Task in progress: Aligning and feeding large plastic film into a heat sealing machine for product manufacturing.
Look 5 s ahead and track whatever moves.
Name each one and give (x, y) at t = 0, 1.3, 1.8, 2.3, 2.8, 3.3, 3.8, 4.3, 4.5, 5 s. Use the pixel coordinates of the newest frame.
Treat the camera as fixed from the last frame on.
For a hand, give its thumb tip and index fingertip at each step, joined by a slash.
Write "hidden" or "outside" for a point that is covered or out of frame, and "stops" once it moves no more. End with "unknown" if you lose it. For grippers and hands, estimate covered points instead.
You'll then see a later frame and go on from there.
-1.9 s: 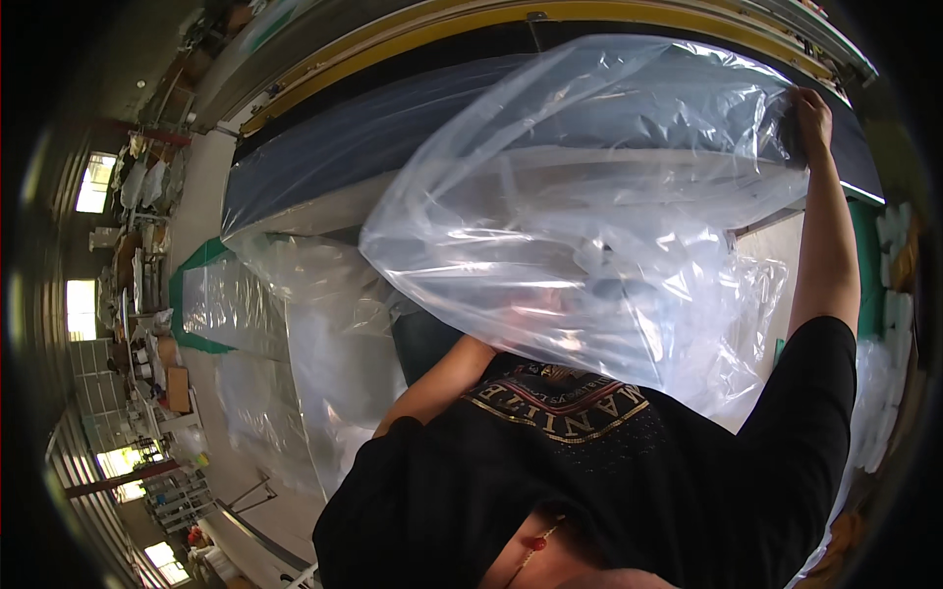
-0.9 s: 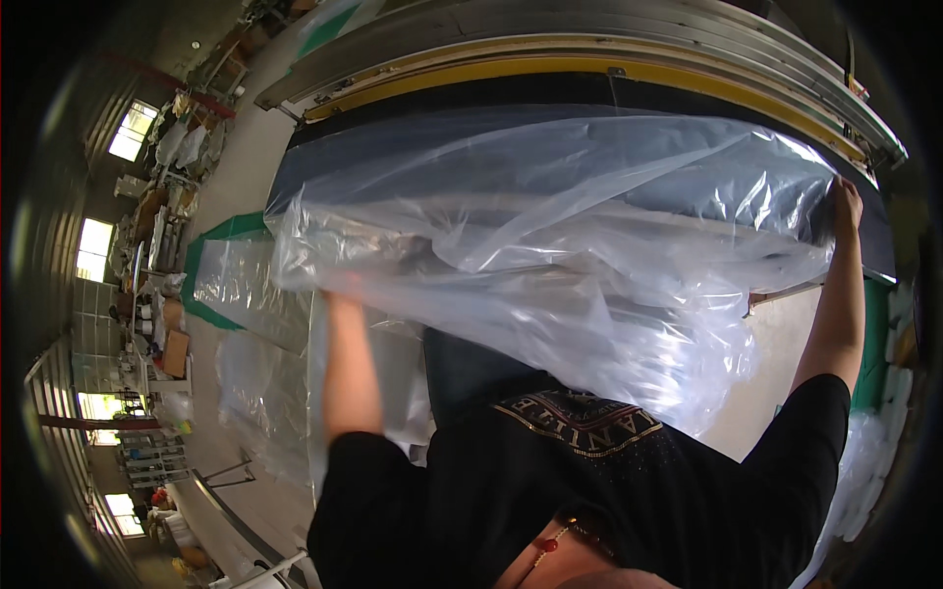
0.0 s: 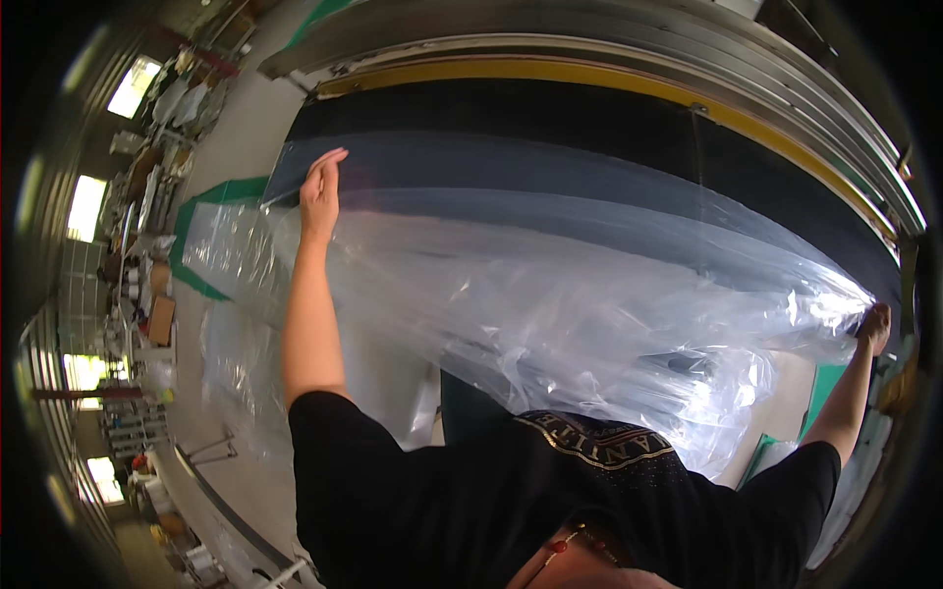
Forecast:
large clear plastic film: (567, 287) (600, 280) (634, 289) (707, 315) (707, 288) (639, 253) (649, 217) (648, 226) (651, 226) (659, 228)
left hand: (349, 159)/(356, 153) (398, 135)/(394, 131) (389, 127)/(387, 124) (263, 102)/(265, 97) (192, 104)/(198, 96) (327, 85)/(330, 83) (355, 76)/(355, 77) stops

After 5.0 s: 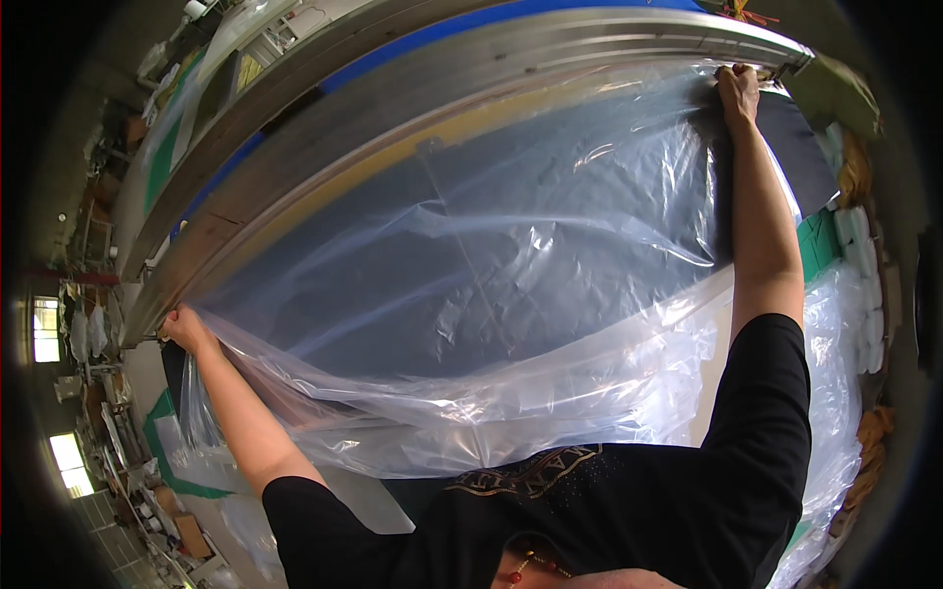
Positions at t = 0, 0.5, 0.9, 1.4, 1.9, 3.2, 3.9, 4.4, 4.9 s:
large clear plastic film: (486, 280) (502, 276) (501, 281) (506, 303) (523, 342) (374, 457) (290, 501) (334, 570) (371, 476)
left hand: (178, 302)/(180, 302) (181, 305)/(180, 305) (185, 294)/(184, 289) (232, 253)/(234, 248) (420, 180)/(419, 183) (271, 461)/(268, 453) (169, 569)/(164, 559) outside (251, 543)/(258, 543)
right hand: (725, 64)/(732, 64) (722, 61)/(728, 66) (714, 56)/(713, 62) (841, 146)/(837, 145) (771, 146)/(765, 127) (704, 96)/(692, 74) (851, 138)/(849, 129) (744, 126)/(749, 123) (772, 132)/(772, 130)

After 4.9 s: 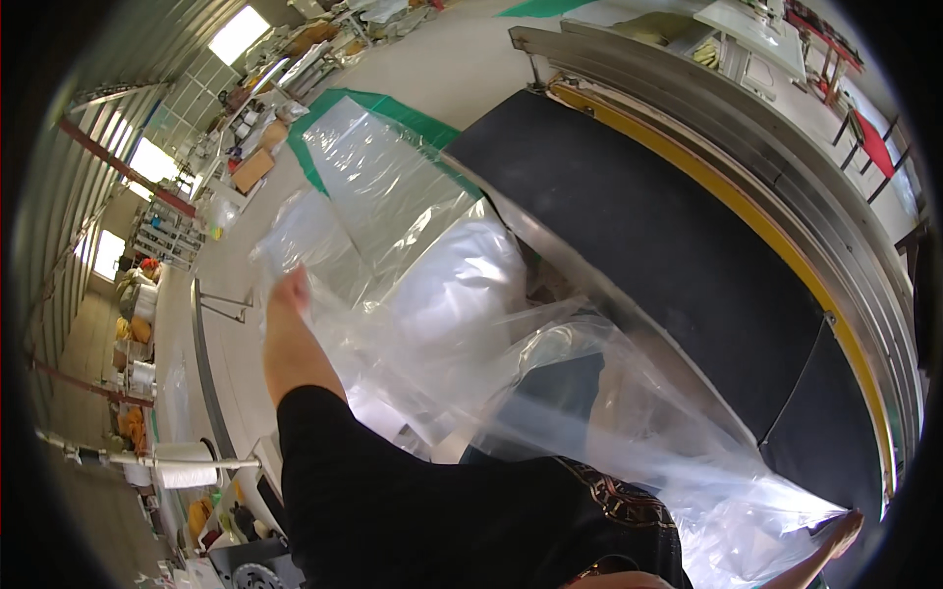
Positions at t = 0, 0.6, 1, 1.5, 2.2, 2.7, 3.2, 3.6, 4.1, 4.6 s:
large clear plastic film: (538, 398) (586, 297) (591, 306) (600, 341) (700, 436) (717, 453) (703, 426) (679, 418) (651, 425) (656, 385)
left hand: (296, 266)/(301, 275) (432, 87)/(421, 90) (470, 116)/(459, 115) (443, 109)/(447, 110) (653, 472)/(664, 457) (603, 272)/(627, 267) (524, 247)/(532, 245) (431, 218)/(455, 202) (331, 193)/(341, 183) (411, 100)/(409, 96)
right hand: (858, 512)/(858, 512) (881, 484)/(883, 480) (873, 484)/(874, 482) (857, 493)/(864, 489) (862, 462)/(862, 463) (863, 450)/(864, 453) (861, 462)/(859, 469) (863, 449)/(861, 456) (865, 457)/(864, 462) (864, 468)/(865, 472)

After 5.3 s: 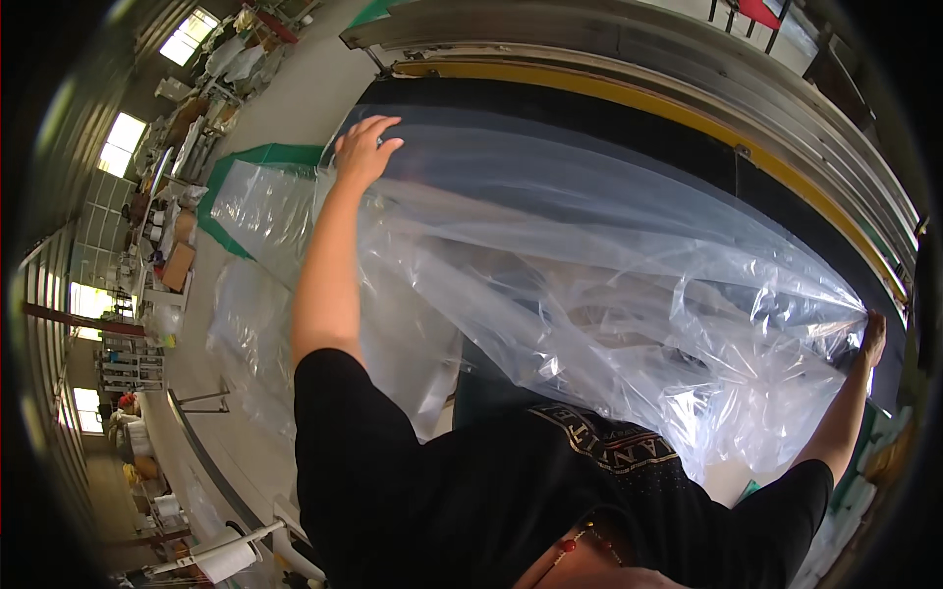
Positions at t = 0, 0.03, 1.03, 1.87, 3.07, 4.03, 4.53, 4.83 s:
large clear plastic film: (589, 280) (587, 278) (658, 295) (731, 243) (668, 235) (682, 240) (686, 296) (648, 303)
left hand: (396, 145)/(393, 131) (399, 142)/(397, 129) (392, 119)/(391, 115) (260, 55)/(263, 50) (397, 71)/(398, 72) (408, 72)/(404, 68) (454, 94)/(453, 90) (630, 149)/(628, 149)

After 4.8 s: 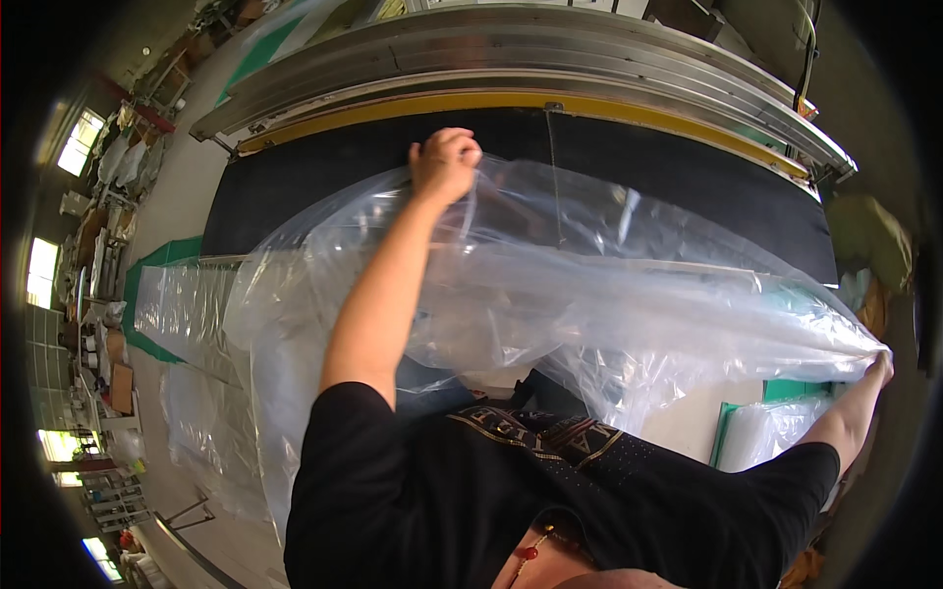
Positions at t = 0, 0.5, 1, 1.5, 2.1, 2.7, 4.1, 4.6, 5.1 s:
large clear plastic film: (530, 287) (513, 300) (439, 339) (350, 377) (309, 374) (332, 380) (366, 284) (461, 291) (483, 289)
left hand: (458, 149)/(456, 149) (456, 144)/(450, 131) (379, 235)/(391, 230) (193, 474)/(191, 450) (124, 330)/(131, 330) (295, 526)/(298, 525) (191, 187)/(191, 186) (390, 364)/(409, 354) (547, 358)/(539, 346)
right hand: (884, 297)/(880, 290) (524, 154)/(525, 143) (472, 168)/(470, 161) (630, 157)/(629, 152) (739, 212)/(740, 209) (727, 201)/(727, 195) (748, 202)/(750, 207) (704, 178)/(706, 179) (696, 165)/(699, 164)

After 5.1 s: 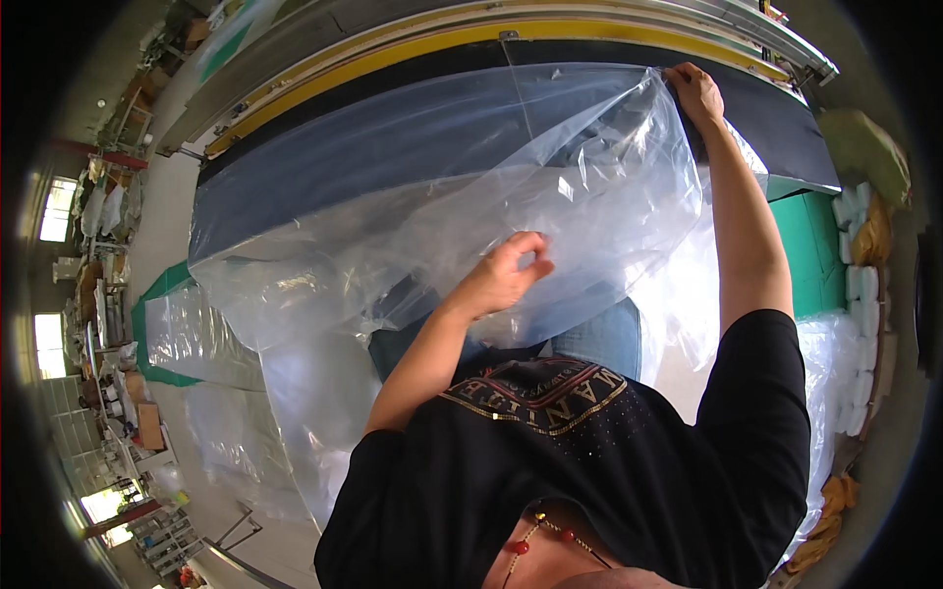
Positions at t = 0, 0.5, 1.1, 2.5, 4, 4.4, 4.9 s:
large clear plastic film: (486, 221) (475, 202) (457, 226) (454, 235) (495, 182) (486, 183) (444, 212)
left hand: (549, 265)/(538, 254) (285, 270)/(298, 260) (227, 248)/(240, 267) (335, 150)/(320, 136) (282, 107)/(280, 112) (277, 105)/(262, 112) (283, 108)/(284, 104)
right hand: (671, 68)/(675, 68) (662, 72)/(666, 72) (661, 75)/(664, 75) (690, 81)/(694, 83) (654, 29)/(653, 26) (644, 37)/(641, 31) (653, 37)/(651, 29)

